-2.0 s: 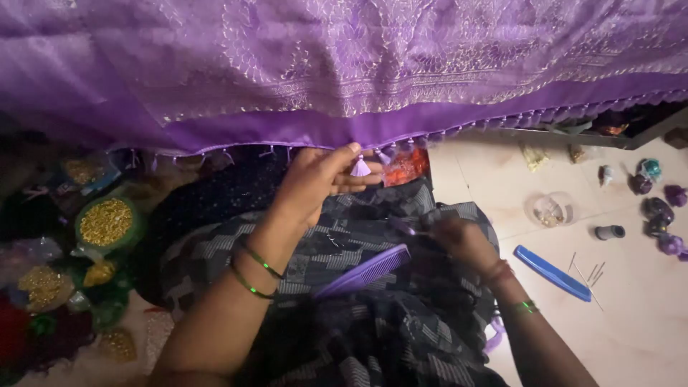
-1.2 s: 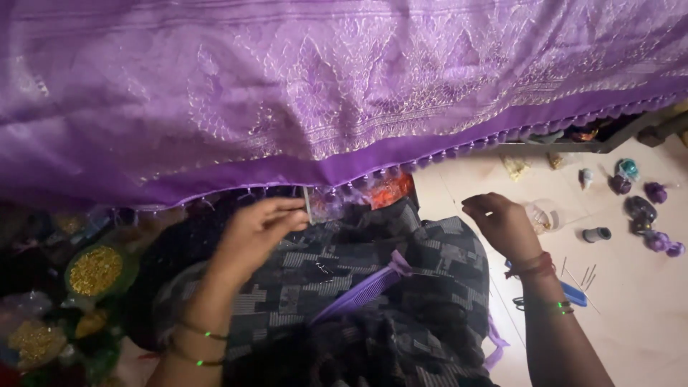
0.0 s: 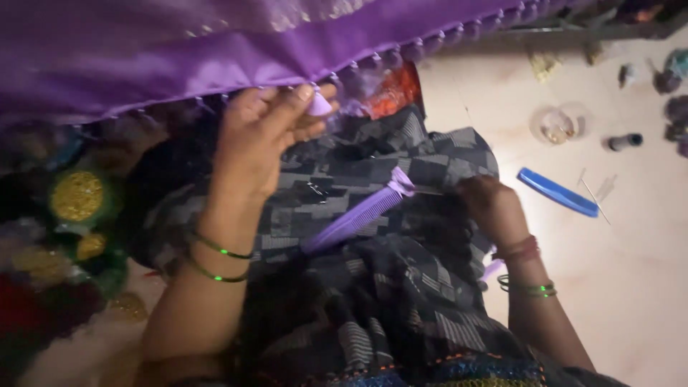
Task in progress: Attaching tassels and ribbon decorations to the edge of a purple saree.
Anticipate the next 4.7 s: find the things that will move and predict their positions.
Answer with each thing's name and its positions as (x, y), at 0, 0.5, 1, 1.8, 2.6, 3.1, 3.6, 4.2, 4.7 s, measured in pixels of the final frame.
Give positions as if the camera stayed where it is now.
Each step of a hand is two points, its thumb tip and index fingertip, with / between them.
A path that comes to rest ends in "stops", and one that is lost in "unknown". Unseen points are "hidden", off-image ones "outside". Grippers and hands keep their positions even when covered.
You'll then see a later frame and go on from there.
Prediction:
black-handled scissors: (457, 192) (471, 259) (465, 184) (440, 154) (463, 227) (472, 241) (472, 241) hidden hidden
long lilac thread bundle on a needle: (492, 266) (492, 266) (492, 266) (492, 266) (492, 266) (492, 266) (509, 244) (445, 149) (423, 170)
purple embroidered saree: (301, 38) (299, 38) (275, 26) (254, 34) (328, 23) stops
left hand: (302, 87)/(317, 92) (317, 80)/(327, 84) (322, 88)/(324, 92) (323, 98)/(319, 98) (338, 110)/(335, 110) (322, 147)/(331, 147) (331, 172)/(338, 173) (411, 178)/(425, 162) (414, 211)/(406, 196)
right hand: (465, 195)/(461, 186) (497, 285)/(486, 259) (487, 227)/(484, 209) (459, 197)/(470, 177) (456, 263)/(454, 239) (535, 218)/(538, 215) (511, 189)/(515, 180) (447, 177)/(447, 161) (429, 203)/(427, 197)

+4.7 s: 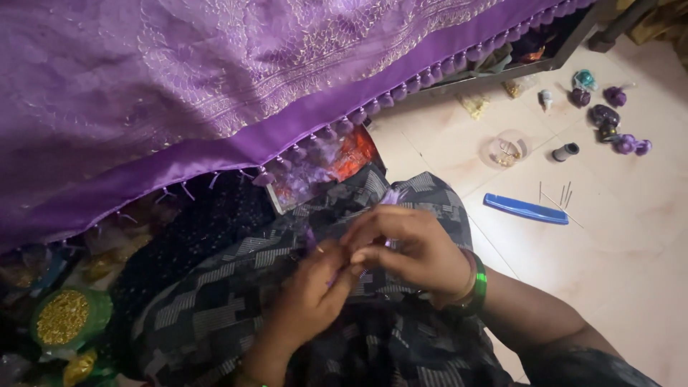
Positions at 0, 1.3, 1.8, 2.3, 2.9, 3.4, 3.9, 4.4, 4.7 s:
long lilac thread bundle on a needle: (360, 226) (448, 176) (404, 180) (385, 175) (391, 188) (391, 210) (410, 177) (449, 150) (437, 153)
left hand: (358, 267)/(350, 253) (330, 252)/(332, 266) (382, 171)/(384, 146) (413, 132)/(416, 123) (404, 152)/(400, 149) (390, 183)/(383, 178) (404, 206)/(406, 205) (345, 229)/(347, 241) (334, 230)/(342, 240)
right hand: (360, 259)/(357, 254) (606, 109)/(583, 101) (441, 137)/(448, 128) (447, 99)/(463, 93) (442, 117)/(457, 116) (418, 151)/(422, 145) (452, 114)/(462, 116) (616, 78)/(599, 46) (593, 82)/(575, 62)

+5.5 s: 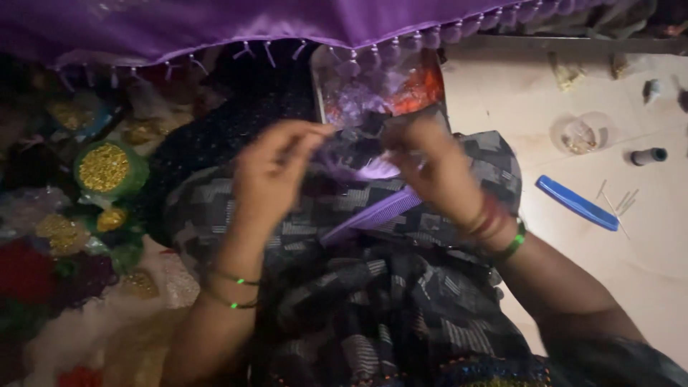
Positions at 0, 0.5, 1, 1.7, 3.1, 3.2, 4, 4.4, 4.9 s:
purple comb: (373, 216) (350, 223) (402, 218) (499, 208) (555, 180) (578, 155) (499, 167) (553, 154) (502, 175)
long lilac thread bundle on a needle: (349, 169) (156, 160) (203, 164) (429, 158) (465, 186) (465, 184) (453, 185) (451, 186) (448, 187)
left hand: (316, 137)/(322, 131) (124, 134)/(129, 130) (183, 140)/(184, 132) (419, 144)/(428, 141) (410, 185)/(411, 193) (410, 186)/(411, 193) (409, 186)/(408, 193) (390, 188)/(389, 196) (388, 187)/(388, 194)
right hand: (386, 168)/(387, 149) (375, 213)/(363, 203) (386, 135)/(380, 128) (444, 170)/(432, 169) (534, 185)/(535, 183) (533, 181)/(537, 176) (513, 189)/(517, 180) (533, 183)/(537, 181) (518, 194)/(518, 183)

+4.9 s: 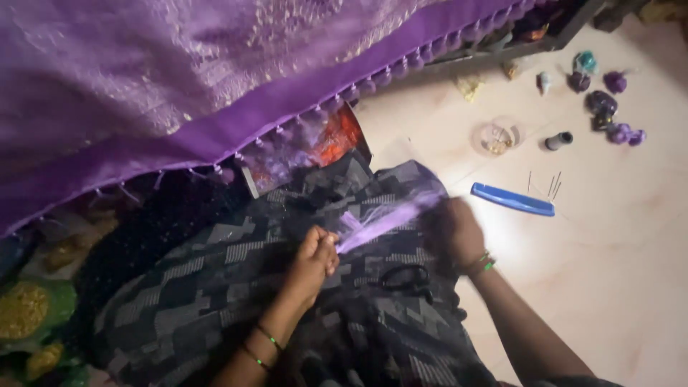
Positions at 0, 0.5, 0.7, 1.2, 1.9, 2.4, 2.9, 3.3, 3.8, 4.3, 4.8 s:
purple comb: (435, 196) (447, 167) (416, 199) (424, 203) (506, 167) (390, 206) (477, 160) (475, 170) (469, 174) (474, 179) (402, 213)
long lilac thread bundle on a needle: (387, 221) (393, 219) (394, 217) (392, 224) (381, 224) (359, 216) (394, 214) (395, 216) (393, 225) (352, 219) (278, 211)
left hand: (331, 237)/(334, 243) (339, 235)/(341, 241) (343, 237)/(345, 244) (341, 237)/(345, 242) (323, 227)/(324, 229) (339, 211)/(340, 204) (341, 227)/(343, 220) (341, 231)/(339, 236) (342, 234)/(339, 239) (279, 205)/(280, 210) (332, 238)/(324, 235)
right hand: (456, 209)/(452, 199) (455, 211)/(451, 203) (449, 216)/(443, 204) (450, 230)/(442, 213) (489, 205)/(489, 199) (417, 231)/(399, 221) (478, 194)/(479, 193) (469, 192)/(470, 193) (465, 208)/(464, 202) (478, 206)/(484, 199) (370, 227)/(360, 206)

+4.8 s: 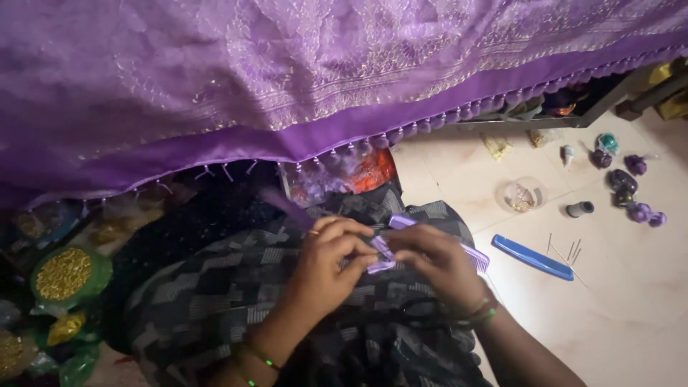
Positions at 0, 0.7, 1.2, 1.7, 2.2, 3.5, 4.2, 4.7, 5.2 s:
purple comb: (441, 242) (377, 270) stops
long lilac thread bundle on a needle: (323, 224) (390, 210) (414, 207) (359, 216) hidden hidden hidden (302, 221) (322, 213)
purple embroidered saree: (296, 75) (296, 75) (296, 75) (289, 84) (283, 116) (279, 128) (287, 114) stops
left hand: (370, 256)/(363, 251) (340, 254)/(338, 251) (305, 192)/(304, 181) (296, 182)/(297, 180) (314, 212)/(315, 205) (312, 219)/(312, 216) (315, 219)/(312, 211) (308, 193)/(331, 195) (309, 198)/(328, 191)
right hand: (402, 253)/(395, 233) (470, 146)/(465, 150) (456, 156)/(459, 156) (392, 190)/(391, 185) (343, 206)/(322, 195) (341, 202)/(323, 196) (321, 219)/(300, 210) (322, 205)/(319, 197) (330, 193)/(342, 181)

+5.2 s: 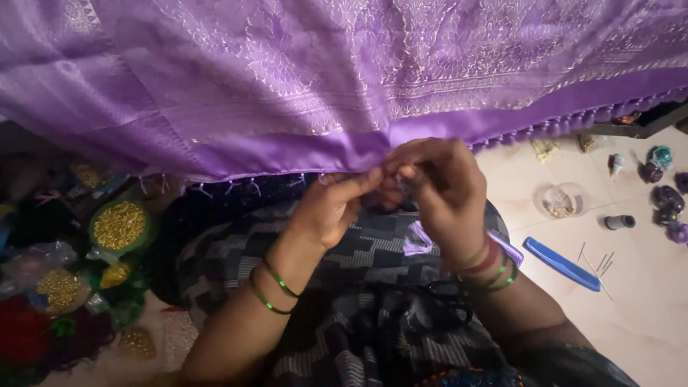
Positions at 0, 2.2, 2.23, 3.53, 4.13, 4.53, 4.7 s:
long lilac thread bundle on a needle: (396, 188) (504, 202) (498, 210) (381, 197) (388, 202) (377, 208) (371, 216)
purple embroidered saree: (360, 84) (350, 101) (351, 102) (354, 92) (353, 93) (353, 104) (351, 105)
left hand: (374, 172)/(392, 167) (376, 196)/(379, 186) (374, 197)/(377, 186) (378, 171)/(390, 176) (378, 173)/(386, 173) (356, 198)/(366, 180) (366, 190)/(372, 183)

